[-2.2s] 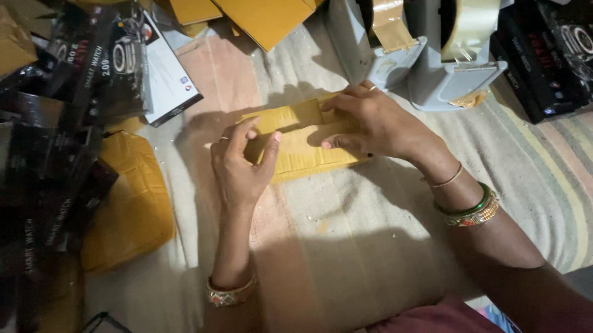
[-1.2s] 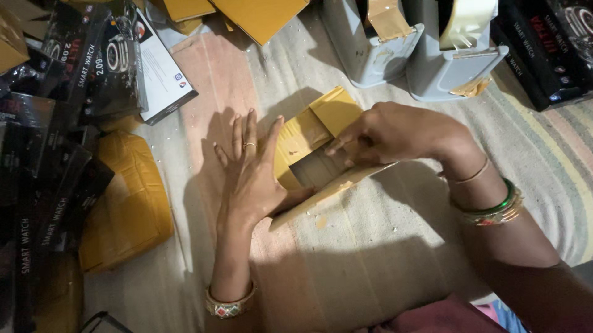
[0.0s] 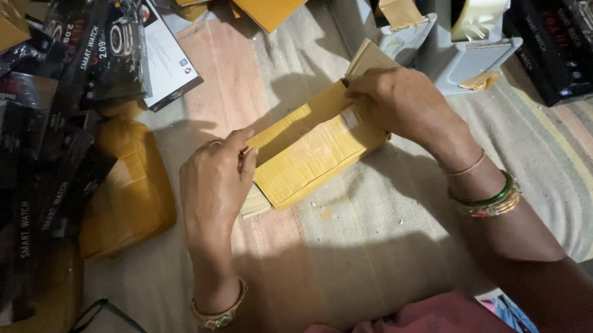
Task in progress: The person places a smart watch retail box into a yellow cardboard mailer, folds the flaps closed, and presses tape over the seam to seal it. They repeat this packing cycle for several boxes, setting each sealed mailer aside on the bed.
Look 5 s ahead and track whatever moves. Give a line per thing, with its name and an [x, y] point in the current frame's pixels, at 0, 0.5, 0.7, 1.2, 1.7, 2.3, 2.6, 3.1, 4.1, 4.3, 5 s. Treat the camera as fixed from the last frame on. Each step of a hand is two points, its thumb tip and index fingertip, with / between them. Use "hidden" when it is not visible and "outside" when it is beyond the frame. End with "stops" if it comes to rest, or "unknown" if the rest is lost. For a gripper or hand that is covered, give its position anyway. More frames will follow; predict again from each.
yellow cardboard mailer: [313, 148] [320, 144] [318, 146] [321, 142] [307, 143] [305, 140] [305, 139] [316, 175] [303, 135] [297, 137] [300, 176]
smart watch retail box: [167, 60] [167, 60] [167, 60] [167, 60] [167, 60] [167, 52] [173, 62] [291, 62] [341, 37] [359, 41] [316, 97]
left hand: [250, 152]/[247, 134] [278, 160]/[265, 146] [294, 179]/[284, 167] [300, 189]/[297, 163] [274, 153]/[243, 104] [152, 74]/[170, 76] [166, 89]/[180, 87] [284, 117]/[281, 113] [272, 150]/[264, 133] [276, 181]/[250, 129] [270, 195]/[233, 140]
right hand: [361, 98]/[355, 91] [364, 143]/[363, 141] [359, 152]/[347, 143] [361, 152]/[316, 116] [343, 156]/[309, 74] [336, 151]/[307, 78] [330, 133]/[312, 77] [315, 134]/[313, 50] [348, 69]/[362, 62] [375, 67]/[376, 62] [349, 74]/[392, 11]

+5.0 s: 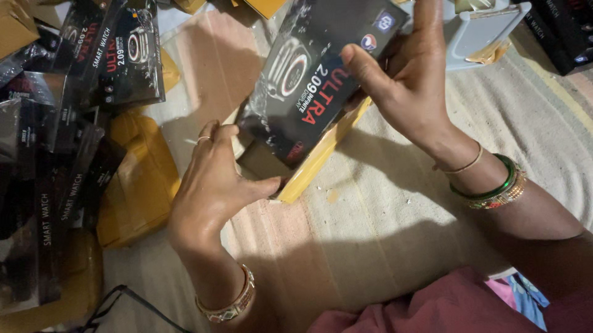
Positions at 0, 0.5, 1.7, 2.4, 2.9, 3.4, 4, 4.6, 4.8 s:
yellow cardboard mailer: [306, 162] [301, 172] [291, 130] [296, 132] stops
smart watch retail box: [317, 79] [289, 114] [300, 131] [300, 131] hidden hidden hidden hidden hidden
left hand: [277, 182]/[238, 130] [288, 187]/[238, 135] [287, 166]/[232, 117] [255, 137]/[244, 112] [286, 160]/[274, 143] [321, 173]/[274, 89] [282, 136]/[263, 102] [285, 144]/[275, 130] [284, 147]/[270, 121]
right hand: [349, 52]/outside [323, 101]/[335, 61] [350, 104]/[349, 71] [336, 101]/[336, 63] [327, 79]/[329, 61] [316, 76]/[319, 73] [325, 71]/[341, 81] [328, 92]/[341, 86] [327, 94]/[339, 84]

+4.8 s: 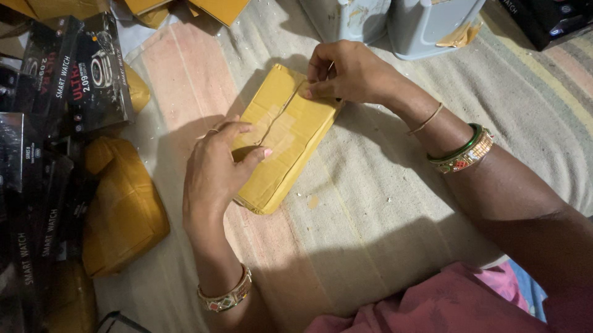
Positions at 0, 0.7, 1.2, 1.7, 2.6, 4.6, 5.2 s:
yellow cardboard mailer: [280, 137] [281, 136] [285, 133] [285, 133] [285, 133] [316, 129] [308, 131]
left hand: [267, 153]/[250, 128] [311, 173]/[272, 95] [398, 50]/outside outside [395, 33]/outside [341, 178]/[271, 109] [342, 180]/[271, 108]
right hand: [305, 93]/[316, 81] outside outside unknown

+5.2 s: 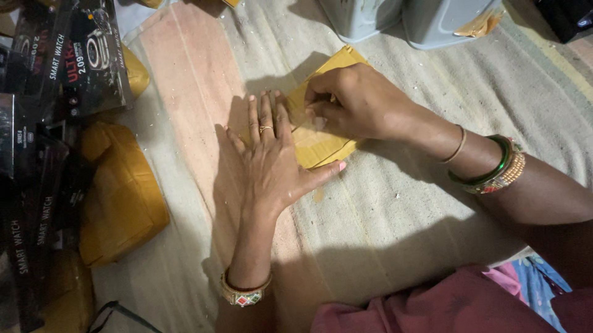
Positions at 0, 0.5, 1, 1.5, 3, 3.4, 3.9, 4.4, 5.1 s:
yellow cardboard mailer: [313, 122] [314, 120] [328, 107] [327, 109] [318, 128] [312, 125] [306, 120] [311, 121] [306, 125]
left hand: [346, 173]/[275, 97] [344, 174]/[274, 97] [335, 178]/[266, 98] [335, 178]/[267, 97] [290, 113]/[265, 98] [326, 81]/[291, 57] [337, 80]/[309, 45] [282, 116]/[247, 96] [336, 83]/[298, 50]
right hand: [315, 114]/[312, 103] [313, 114]/[311, 60] [316, 136]/[294, 102] [292, 144]/[278, 94] [325, 73]/[306, 55] [320, 64]/[303, 49] [331, 46]/[310, 31] [339, 50]/[328, 37] [323, 58]/[310, 38]

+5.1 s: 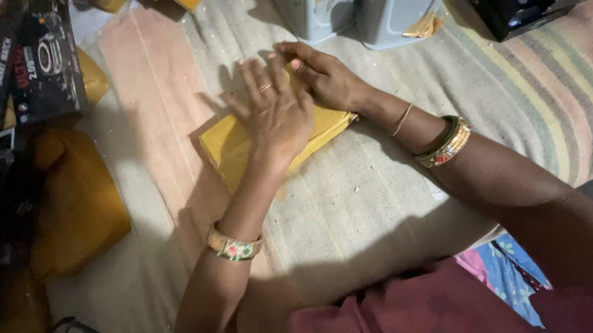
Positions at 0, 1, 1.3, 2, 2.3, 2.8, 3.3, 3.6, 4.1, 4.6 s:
yellow cardboard mailer: [276, 128] [274, 126] [272, 131] [270, 107] [292, 110] [301, 111] [285, 113] [271, 122] [279, 113] [243, 102]
piece of clear tape: [278, 123] [278, 123] [273, 128] [280, 107] hidden hidden hidden hidden hidden hidden
left hand: [302, 85]/[264, 54] [241, 120]/[188, 108] [252, 144]/[187, 115] [247, 138]/[222, 111] [287, 155]/[279, 138] [299, 178]/[292, 121] [337, 132]/[274, 67] [348, 106]/[285, 39] [295, 168]/[225, 98] [235, 157]/[221, 142]
right hand: [287, 61]/[276, 42] [291, 74]/[323, 66] [292, 75]/[313, 73] [336, 18]/[301, 29] [342, 12]/[306, 36] [317, 56]/[302, 36] [302, 59]/[287, 41] [294, 49]/[279, 37] [290, 68]/[288, 44] [300, 74]/[273, 37]

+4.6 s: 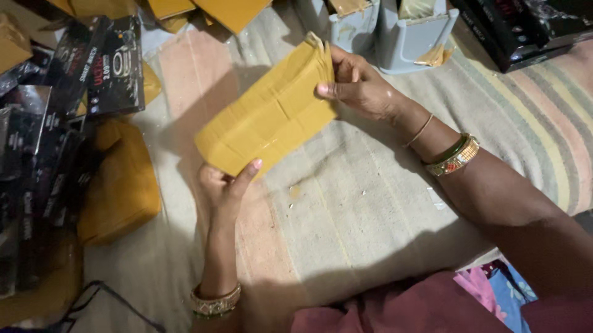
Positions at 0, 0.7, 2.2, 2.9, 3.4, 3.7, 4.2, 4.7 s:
yellow cardboard mailer: [269, 111] [285, 136] [285, 136] [282, 136] [294, 137] [318, 150] [316, 146] [333, 171]
piece of clear tape: hidden [288, 131] [279, 130] [281, 129] [292, 130] [318, 140] [321, 155] [324, 173]
stack of black smart watch boxes: [524, 30] [524, 30] [524, 30] [505, 47] [532, 37] [301, 42] [191, 93] [191, 97]
left hand: [256, 160]/[245, 146] [255, 186]/[262, 136] [258, 181]/[219, 130] [236, 160]/[213, 138] [267, 171]/[235, 137] [283, 177]/[267, 139] [290, 170]/[277, 136] [266, 184]/[249, 130]
right hand: [321, 90]/[300, 58] [314, 97]/[304, 67] [474, 11]/[482, 4] [514, 25]/[525, 19] outside outside [183, 87]/[214, 81] [339, 168]/[305, 140]

